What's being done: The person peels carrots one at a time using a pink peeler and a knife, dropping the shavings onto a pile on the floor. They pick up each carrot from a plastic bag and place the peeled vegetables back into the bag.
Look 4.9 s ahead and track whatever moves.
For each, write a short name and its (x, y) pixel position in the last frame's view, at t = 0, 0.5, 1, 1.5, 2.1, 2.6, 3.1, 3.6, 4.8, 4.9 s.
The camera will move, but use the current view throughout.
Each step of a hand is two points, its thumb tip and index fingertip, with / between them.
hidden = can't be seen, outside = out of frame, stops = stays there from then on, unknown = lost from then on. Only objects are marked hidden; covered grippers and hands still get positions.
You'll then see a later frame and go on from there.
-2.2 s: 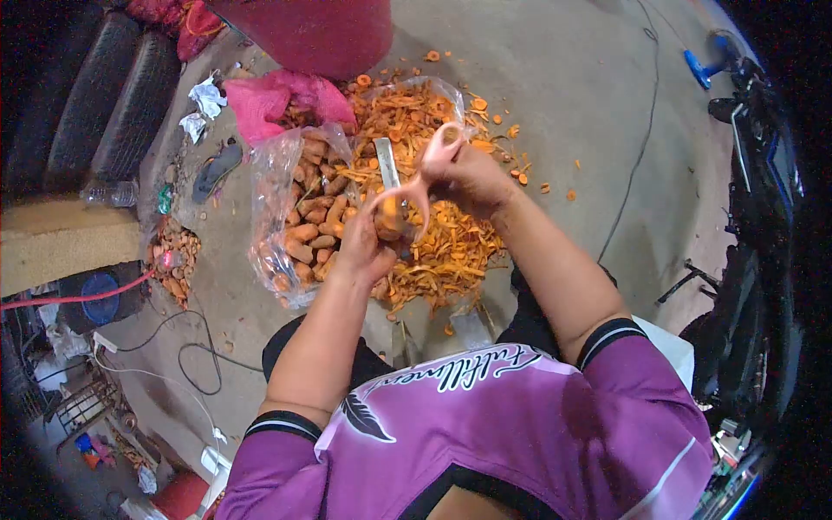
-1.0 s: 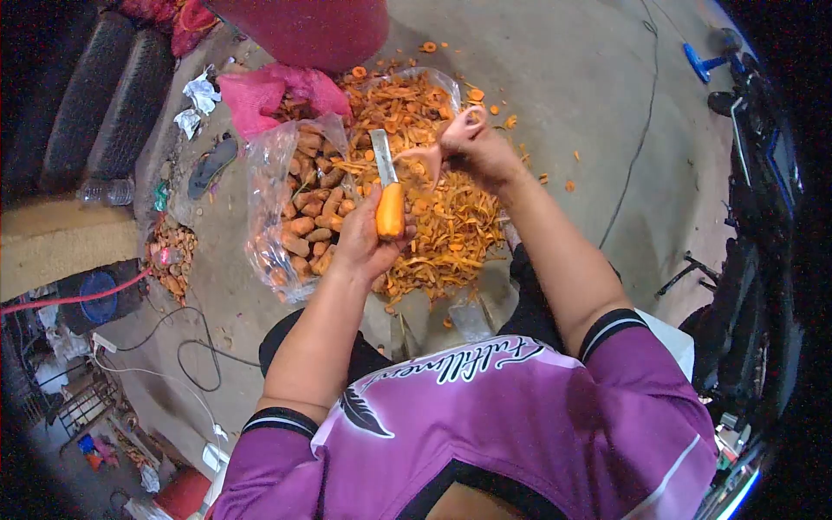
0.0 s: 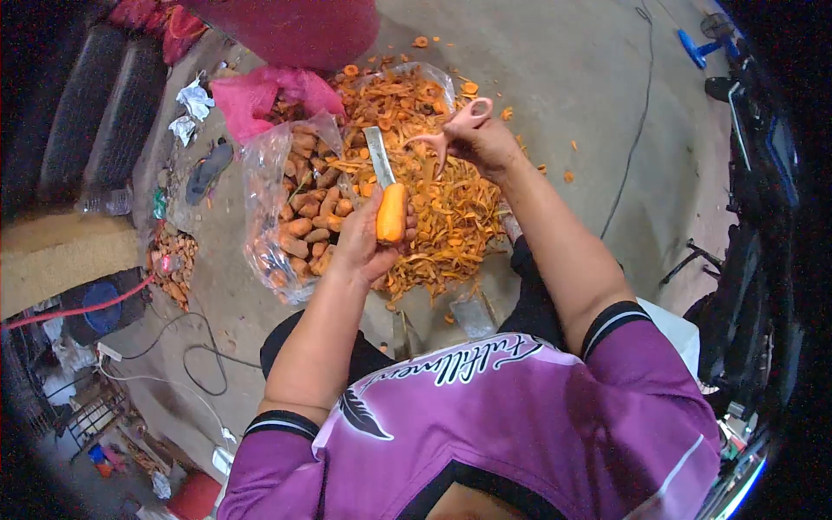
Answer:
pink Y-shaped peeler: (446, 135) (443, 139) (447, 143) (452, 137) (456, 134) (456, 136) (453, 141) (431, 182) (437, 151) (448, 141)
right hand: (443, 131)/(445, 127) (443, 134)/(443, 130) (441, 144)/(442, 139) (449, 126)/(448, 127) (453, 131)/(454, 127) (453, 130)/(453, 128) (446, 140)/(444, 136) (433, 173)/(429, 163) (438, 146)/(437, 140) (446, 135)/(444, 131)

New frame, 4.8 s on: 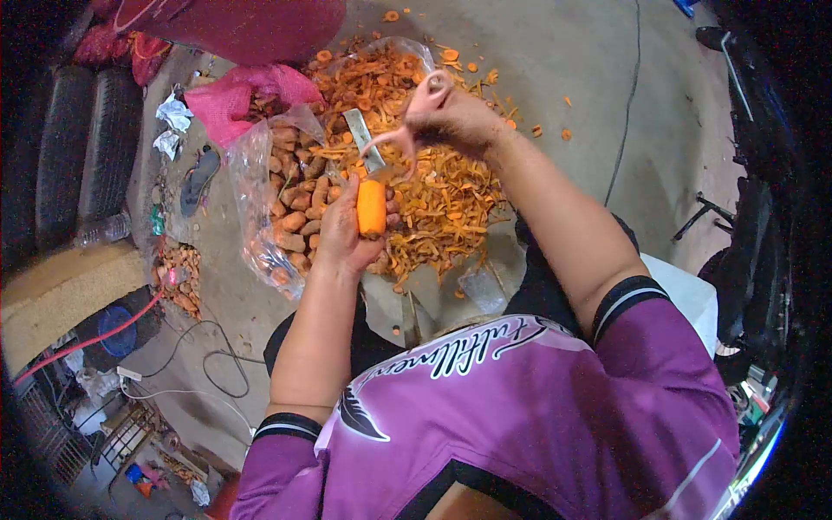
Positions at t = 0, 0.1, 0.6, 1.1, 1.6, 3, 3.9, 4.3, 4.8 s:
pink Y-shaped peeler: (408, 127) (419, 114) (402, 146) (395, 163) (418, 113) hidden hidden (394, 136) (394, 136)
black-handled knife: (367, 147) (367, 147) (367, 147) (367, 147) (367, 147) (339, 141) (343, 141) (332, 160) (330, 197)
short carrot: (372, 208) (374, 208) (372, 208) (374, 213) (366, 205) (324, 208) (361, 191) (364, 201) (364, 221)
left hand: (352, 173)/(382, 173) (354, 172)/(384, 173) (351, 173)/(377, 175) (349, 175)/(378, 177) (340, 173)/(378, 183) (340, 217)/(331, 193) (380, 205)/(366, 185) (379, 221)/(371, 203) (375, 244)/(373, 241)
right hand: (408, 122)/(407, 115) (415, 108)/(414, 104) (403, 131)/(398, 128) (400, 149)/(393, 140) (416, 106)/(415, 103) (361, 154)/(363, 161) (375, 203)/(397, 159) (370, 215)/(389, 186) (368, 233)/(387, 209)

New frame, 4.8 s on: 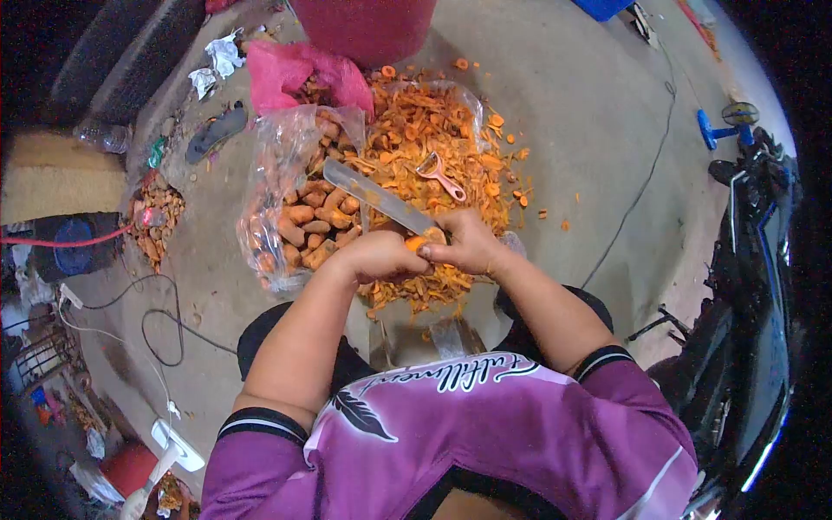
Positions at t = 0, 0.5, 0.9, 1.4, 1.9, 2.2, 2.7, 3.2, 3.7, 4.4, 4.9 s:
black-handled knife: (394, 208) (415, 177) (391, 205) (419, 169) (398, 181) (388, 191) (408, 171) (430, 169) (443, 197) (411, 196) (411, 196)
short carrot: (420, 242) (415, 224) (407, 218) (397, 210) (389, 218) (386, 223) (373, 206) hidden hidden hidden hidden
left hand: (426, 266)/(419, 263) (421, 247)/(414, 231) (420, 249)/(412, 227) (393, 180)/(409, 190) (377, 185)/(396, 177) (345, 182)/(385, 182) (331, 175)/(375, 175) unknown
right hand: (421, 254)/(434, 239) (424, 233)/(447, 218) (413, 240)/(435, 230) (422, 217)/(426, 199) (416, 228)/(425, 219) (410, 236)/(419, 226) (428, 209)/(427, 209) (438, 210)/(454, 198) (444, 216)/(456, 213) (451, 195)/(463, 183) (446, 170)/(455, 171)

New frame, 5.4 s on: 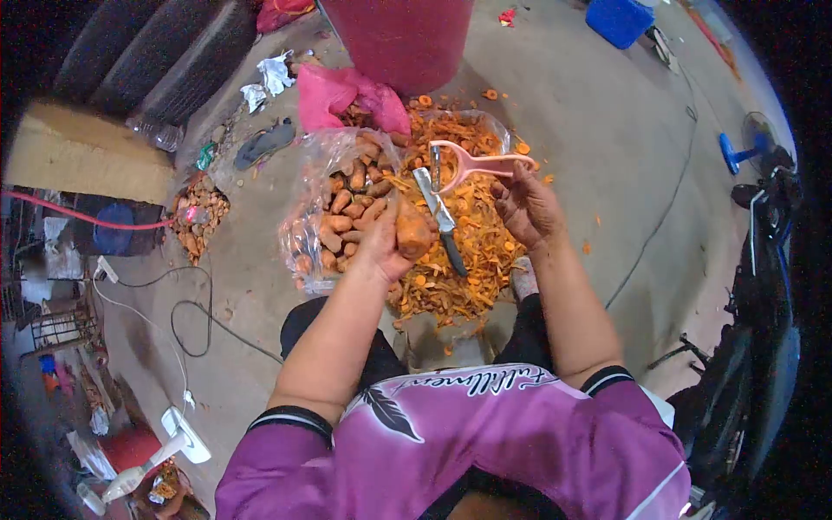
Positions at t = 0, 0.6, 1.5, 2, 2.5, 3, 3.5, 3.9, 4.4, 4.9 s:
pink Y-shaped peeler: (476, 165) (463, 195) (493, 167) (486, 176) (497, 168) (480, 185) (496, 169) (498, 168) (493, 172) (481, 178)
large tapered carrot: (411, 227) (426, 230) (425, 220) (432, 230) stops
left hand: (395, 198)/(415, 202) (422, 193)/(438, 197) (417, 195)/(438, 206) (423, 203)/(443, 215) (425, 203)/(444, 214) (424, 203)/(441, 209) (429, 209)/(446, 215) (423, 204)/(443, 218) (422, 203)/(441, 209) (425, 206)/(443, 218)
right hand: (521, 162)/(512, 159) (461, 182)/(462, 173) (498, 160)/(495, 158) (492, 163)/(490, 163) (502, 158)/(501, 156) (481, 178)/(480, 174) (497, 165)/(496, 162) (498, 163)/(497, 160) (494, 167)/(492, 164) (485, 171)/(482, 166)

